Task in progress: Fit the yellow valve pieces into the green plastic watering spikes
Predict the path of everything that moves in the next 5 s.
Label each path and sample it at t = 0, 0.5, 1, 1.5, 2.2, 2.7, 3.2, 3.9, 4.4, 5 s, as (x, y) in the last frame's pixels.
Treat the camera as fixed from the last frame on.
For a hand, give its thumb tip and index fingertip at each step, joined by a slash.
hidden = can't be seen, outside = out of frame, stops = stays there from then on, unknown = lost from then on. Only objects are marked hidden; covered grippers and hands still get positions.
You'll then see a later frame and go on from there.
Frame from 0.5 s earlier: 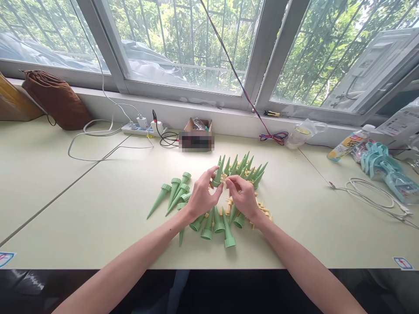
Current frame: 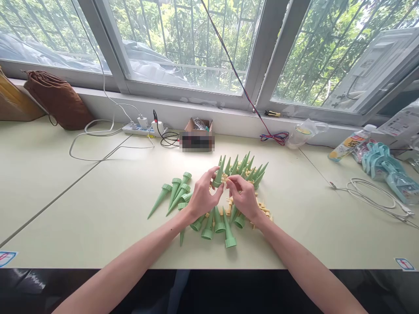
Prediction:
left hand: (223, 185)/(222, 168) (223, 184)/(222, 168) (222, 184)/(221, 168) (223, 184)/(221, 168) (223, 184)/(222, 169) (224, 182)/(221, 169) (225, 183)/(224, 176) (227, 183)/(224, 176) (226, 184)/(226, 178) (227, 185)/(226, 182)

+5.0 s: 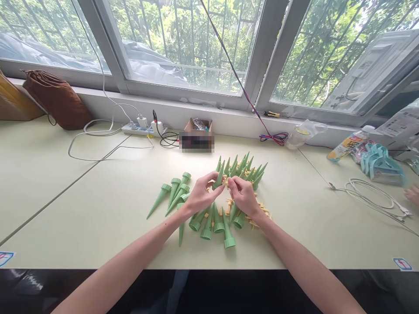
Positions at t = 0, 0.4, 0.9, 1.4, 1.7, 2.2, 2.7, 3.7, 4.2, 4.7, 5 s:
yellow valve piece: (225, 180) (225, 179) (224, 180) (225, 180) (224, 180) (225, 180) (224, 181) (225, 180) (223, 181) (223, 181) (217, 172)
left hand: (226, 185)/(226, 182) (225, 182)/(225, 178) (227, 183)/(227, 180) (227, 185)/(226, 183) (227, 184)/(226, 181) (227, 184)/(227, 180) (227, 185)/(227, 181) (227, 185)/(227, 182) (226, 182)/(224, 180) (224, 179)/(226, 178) (217, 175)/(219, 173)
right hand: (228, 180)/(230, 191) (229, 180)/(225, 182) (226, 182)/(226, 184) (227, 182)/(226, 189) (227, 181)/(226, 187) (226, 183)/(226, 185) (226, 183)/(226, 187) (226, 183)/(227, 187) (228, 180)/(225, 182) (227, 181)/(227, 189) (232, 177)/(228, 183)

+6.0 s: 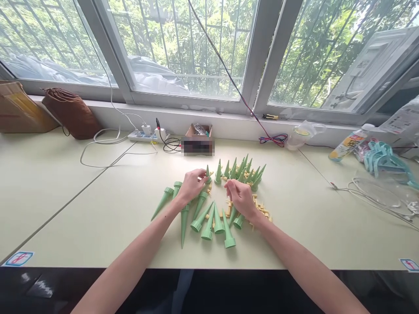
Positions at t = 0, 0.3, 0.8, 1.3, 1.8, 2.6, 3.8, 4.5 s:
small yellow valve fitting: (209, 190) (209, 190) (209, 190) (210, 187) (211, 188) (219, 186) (209, 194) (209, 194)
left hand: (209, 177)/(210, 177) (209, 178)/(212, 175) (209, 179)/(209, 179) (211, 186)/(212, 189) (214, 187)/(215, 190) (223, 186)/(219, 189) (212, 174)/(211, 179) (198, 208)/(199, 202)
right hand: (229, 181)/(225, 192) (228, 181)/(225, 193) (228, 181)/(225, 192) (228, 182)/(225, 193) (226, 184)/(225, 193) (219, 190)/(221, 188) (217, 197)/(219, 201) (214, 194)/(217, 202)

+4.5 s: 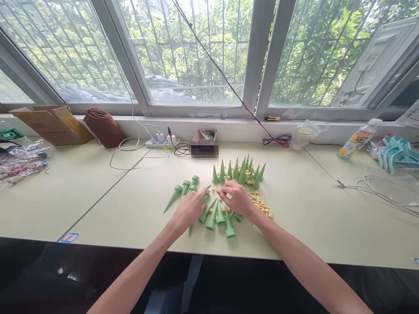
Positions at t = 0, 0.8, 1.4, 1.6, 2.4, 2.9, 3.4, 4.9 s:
green plastic watering spike: (205, 198) (215, 188) (216, 168) (212, 169) (214, 174) (215, 176) (216, 178) (212, 172)
yellow valve piece: hidden hidden hidden hidden hidden hidden (230, 208) (226, 188)
left hand: (204, 204)/(205, 199) (215, 187)/(213, 187) (221, 174)/(220, 175) (216, 171)/(215, 174) (220, 172)/(219, 179) (222, 175)/(221, 181) (223, 175)/(222, 182) (219, 173)/(217, 180)
right hand: (218, 191)/(221, 198) (217, 193)/(214, 186) (226, 183)/(227, 175) (230, 183)/(228, 179) (235, 206)/(232, 206) (235, 208)/(231, 208) (234, 209)/(233, 211) (227, 190)/(229, 192)

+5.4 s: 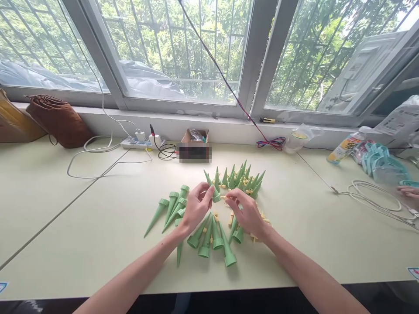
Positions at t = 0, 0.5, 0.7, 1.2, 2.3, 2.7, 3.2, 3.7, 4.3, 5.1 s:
left hand: (216, 187)/(214, 194) (220, 191)/(217, 196) (221, 192)/(219, 195) (221, 191)/(219, 195) (222, 193)/(220, 197) (221, 193)/(220, 196) (222, 193)/(221, 197) (222, 194)/(220, 197) (222, 194)/(222, 195) (224, 194)/(224, 193)

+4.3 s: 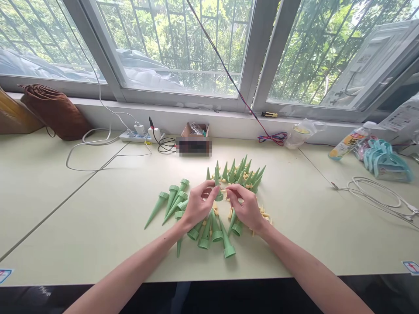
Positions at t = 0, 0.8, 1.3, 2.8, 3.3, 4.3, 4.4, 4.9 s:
right hand: (228, 192)/(225, 193) (229, 191)/(225, 192) (227, 193)/(224, 189) (231, 189)/(228, 191) (227, 192)/(225, 184) (226, 194)/(226, 193) stops

